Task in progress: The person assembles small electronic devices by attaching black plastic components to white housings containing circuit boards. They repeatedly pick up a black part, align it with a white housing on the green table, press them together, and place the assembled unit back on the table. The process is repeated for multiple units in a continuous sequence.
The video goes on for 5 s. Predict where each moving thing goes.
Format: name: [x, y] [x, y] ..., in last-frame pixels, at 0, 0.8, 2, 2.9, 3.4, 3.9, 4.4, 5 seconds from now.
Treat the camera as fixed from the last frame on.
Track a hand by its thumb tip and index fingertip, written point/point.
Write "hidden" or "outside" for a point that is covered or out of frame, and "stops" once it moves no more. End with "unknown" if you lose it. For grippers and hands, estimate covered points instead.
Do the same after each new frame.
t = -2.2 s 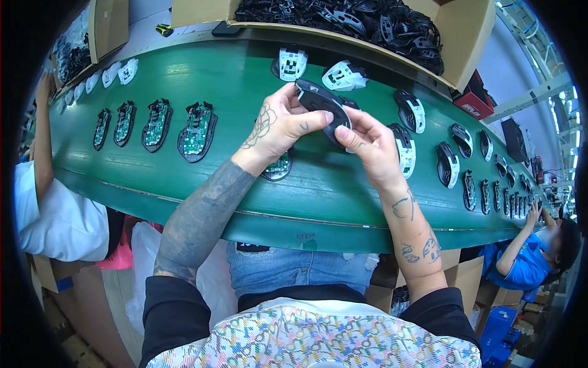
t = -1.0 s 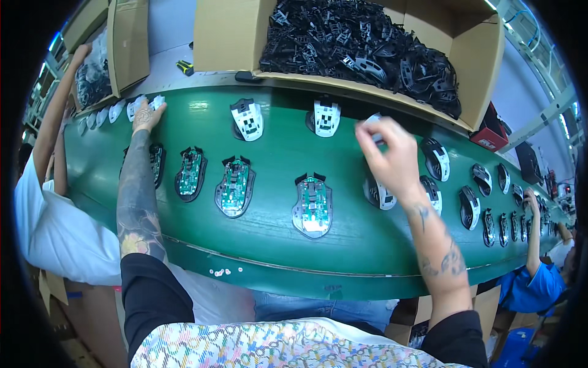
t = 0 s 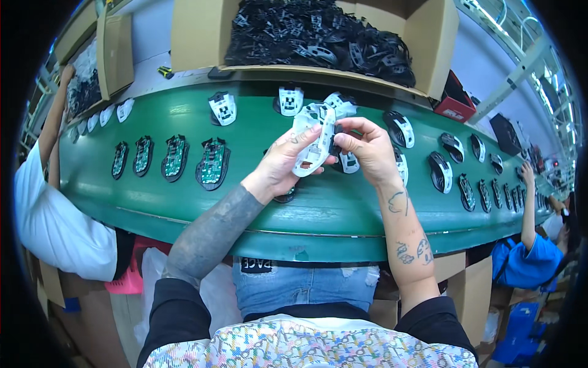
white mouse housing: [313, 138] [300, 145] [277, 124] [285, 137] [281, 138] [274, 133] [233, 112] [185, 114]
black curved side panel: hidden hidden [374, 55] [313, 132] [294, 139] [280, 137] [221, 118] [179, 121]
small black button piece: [336, 138] [316, 140] [289, 115] [296, 128] hidden hidden hidden hidden
left hand: [314, 126]/[326, 127] [319, 152]/[301, 123] [276, 115]/[279, 114] [290, 133]/[280, 119] [288, 137]/[283, 120] [279, 139]/[270, 122] [199, 86]/[229, 88] [152, 101]/[140, 99]
right hand: [338, 138]/[337, 124] [322, 144]/[322, 134] [375, 67]/[373, 67] [314, 144]/[314, 137] [296, 152]/[306, 135] [290, 154]/[292, 136] [321, 128]/[326, 117] [329, 144]/[324, 130]

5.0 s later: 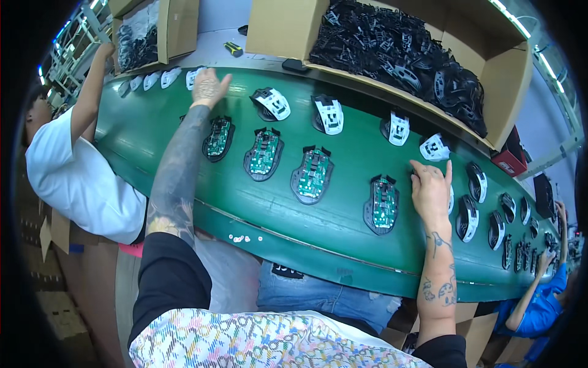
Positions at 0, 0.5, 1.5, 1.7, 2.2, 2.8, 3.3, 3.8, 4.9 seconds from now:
white mouse housing: [194, 79] [200, 77] [400, 173] [385, 165] [373, 149] [365, 150] [358, 147] [358, 150] [344, 151]
black curved side panel: hidden hidden hidden hidden hidden [478, 120] [412, 132] [384, 149] [357, 156]
small black button piece: [415, 172] [413, 172] [392, 157] [381, 155] [362, 146] [370, 150] [365, 140] [367, 146] hidden
left hand: [229, 77]/[213, 71] [205, 81]/[183, 73] [371, 157]/[380, 155] [366, 153]/[368, 150] [364, 163]/[358, 136] [365, 153]/[361, 122] [357, 142]/[354, 130] [362, 146]/[350, 129] [341, 131]/[350, 137]
right hand: [415, 178]/[414, 164] [405, 178]/[414, 163] [397, 181]/[396, 163] [382, 185]/[381, 163] [381, 181]/[395, 153] [481, 117]/[482, 115] [415, 157]/[410, 151] [387, 170]/[384, 165] [358, 181]/[363, 157]

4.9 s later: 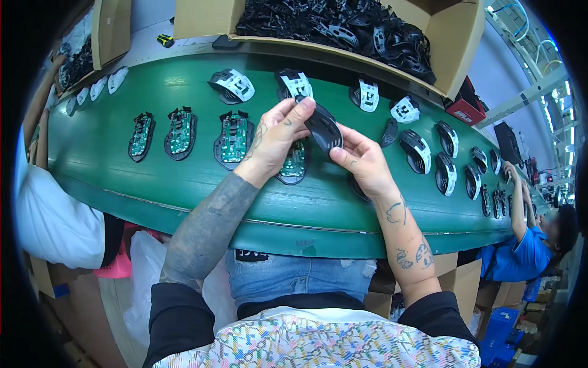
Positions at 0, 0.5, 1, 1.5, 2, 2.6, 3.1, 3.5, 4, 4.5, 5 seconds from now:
white mouse housing: [317, 121] [227, 93] [185, 77] stops
white mouse housing: [118, 79] [118, 79] [118, 79] [136, 67] [107, 82] [284, 117] [312, 145] [295, 132] [295, 135] [287, 128] [286, 117]
black curved side panel: [322, 126] [213, 103] [179, 76] stops
black curved side panel: [390, 132] [396, 130] [407, 116] [353, 36] [350, 18] [385, 122] [353, 167] [326, 163] [351, 139] [346, 146] [337, 147]
small black button piece: hidden hidden hidden hidden [338, 19] [344, 114] [325, 140] [313, 122] [315, 129] [303, 122] [290, 114]
left hand: [308, 102]/[315, 107] [197, 68]/[232, 66] [143, 75]/[129, 74] [143, 73]/[128, 68] [106, 84]/[96, 81] [269, 102]/[287, 102] [305, 127]/[323, 137] [303, 122]/[309, 122] [311, 136]/[299, 118] [308, 142]/[289, 112] [292, 129]/[281, 99]
right hand: [331, 151]/[330, 126] [382, 124]/[394, 116] [402, 125]/[401, 110] [352, 47]/[359, 39] [336, 28]/[347, 29] [351, 122]/[351, 115] [343, 153]/[338, 139] [329, 159]/[319, 125] [321, 140]/[321, 133] [315, 149]/[313, 131] [303, 149]/[313, 125]

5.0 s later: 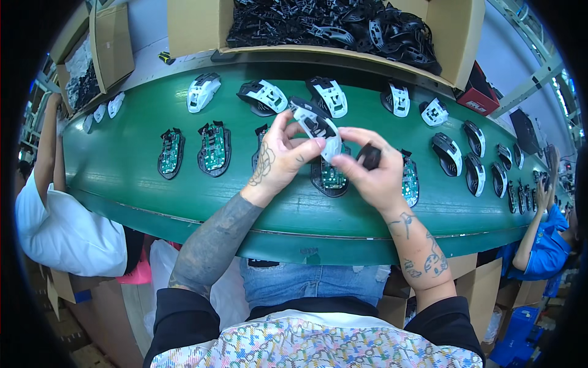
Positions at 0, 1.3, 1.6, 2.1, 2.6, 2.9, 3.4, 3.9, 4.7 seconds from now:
white mouse housing: [316, 129] [301, 125] [297, 123] [288, 126] [295, 125] [285, 127] [161, 111] stops
white mouse housing: [116, 105] [116, 105] [116, 105] [116, 105] [116, 105] [116, 105] [116, 105] [116, 102] [206, 127]
black curved side panel: [368, 156] [341, 121] [331, 121] [295, 124] [295, 130] [281, 130] [154, 118] stops
small black button piece: [319, 125] [305, 118] [301, 116] hidden hidden hidden hidden hidden hidden
small black button piece: hidden hidden hidden hidden hidden hidden hidden [281, 31] [306, 107]
left hand: [323, 141]/[307, 109] [300, 126]/[289, 111] [297, 127]/[283, 112] [298, 136]/[286, 117] [299, 137]/[290, 115] [240, 103]/[271, 105] [134, 94]/[130, 102] [122, 107]/[112, 106] [223, 99]/[260, 96]
right hand: [335, 161]/[344, 135] [345, 136]/[342, 129] [336, 142]/[336, 131] [313, 161]/[315, 147] [314, 147]/[313, 126] [310, 150]/[310, 126] [321, 143]/[322, 135] [285, 36]/[289, 32] [310, 107]/[306, 95]

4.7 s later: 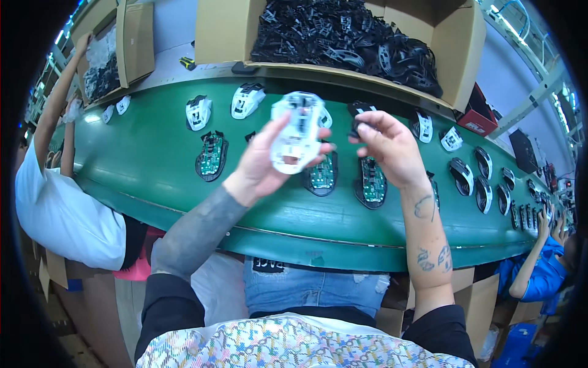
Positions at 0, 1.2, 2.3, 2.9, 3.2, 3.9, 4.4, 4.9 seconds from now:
white mouse housing: [298, 132] [322, 154] [307, 139] [295, 129] [287, 130] [308, 144] [225, 125] [166, 103]
black curved side panel: hidden hidden [431, 58] [326, 134] [299, 130] [317, 149] [213, 134] [199, 120]
small black button piece: [356, 128] [341, 149] [318, 132] [304, 125] hidden hidden hidden hidden
left hand: [283, 110]/[313, 113] [339, 165]/[319, 132] [308, 138]/[311, 122] [305, 136]/[293, 120] [302, 141]/[286, 116] [315, 164]/[306, 134] [189, 104]/[225, 92] [133, 119]/[121, 123]
right hand: [362, 128]/[356, 117] [346, 161]/[343, 142] [422, 69]/[423, 69] [333, 157]/[334, 142] [324, 160]/[319, 146] [328, 167]/[330, 143] [329, 163]/[333, 139] [343, 158]/[343, 149]

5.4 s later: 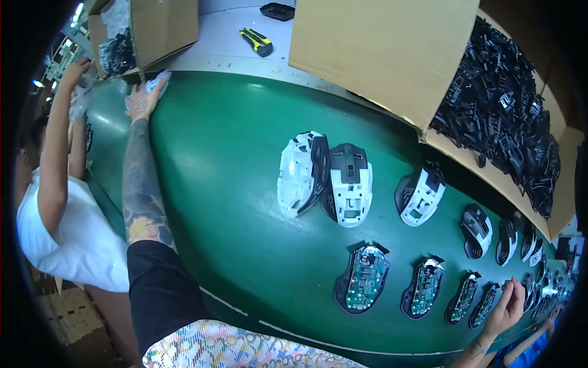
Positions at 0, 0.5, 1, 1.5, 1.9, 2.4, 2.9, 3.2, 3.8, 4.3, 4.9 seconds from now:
white mouse housing: [300, 173] [300, 173] [300, 173] [255, 143] [257, 207] stops
white mouse housing: [160, 83] [153, 95] [273, 288] [273, 288] [273, 288] [423, 331] [444, 315] [439, 314] [447, 305] [446, 285] [442, 284]
white mouse housing: [137, 108] [144, 99] [231, 273] stops
black curved side panel: hidden hidden hidden hidden hidden hidden hidden hidden hidden [526, 146] [543, 214]
small black button piece: hidden hidden hidden hidden [525, 140] [461, 308] [461, 300] [456, 300] [461, 304] [446, 271] [445, 269]
left hand: [166, 81]/[145, 80] [159, 98]/[142, 94] [274, 254]/[223, 227] [235, 134]/[234, 118] [290, 265]/[260, 241] [420, 316]/[450, 288] [459, 310]/[461, 278] [454, 314]/[455, 278] [444, 319]/[449, 250] [440, 291]/[444, 250] [438, 281]/[441, 251]
right hand: [510, 286]/[513, 280] [505, 281]/[509, 277] [496, 280]/[499, 276] [488, 118]/[483, 97] [533, 143]/[531, 129] [454, 317]/[467, 296] [458, 311]/[467, 290] [450, 312]/[463, 288] [461, 309]/[474, 299] [518, 154]/[525, 151] [532, 234]/[533, 209]

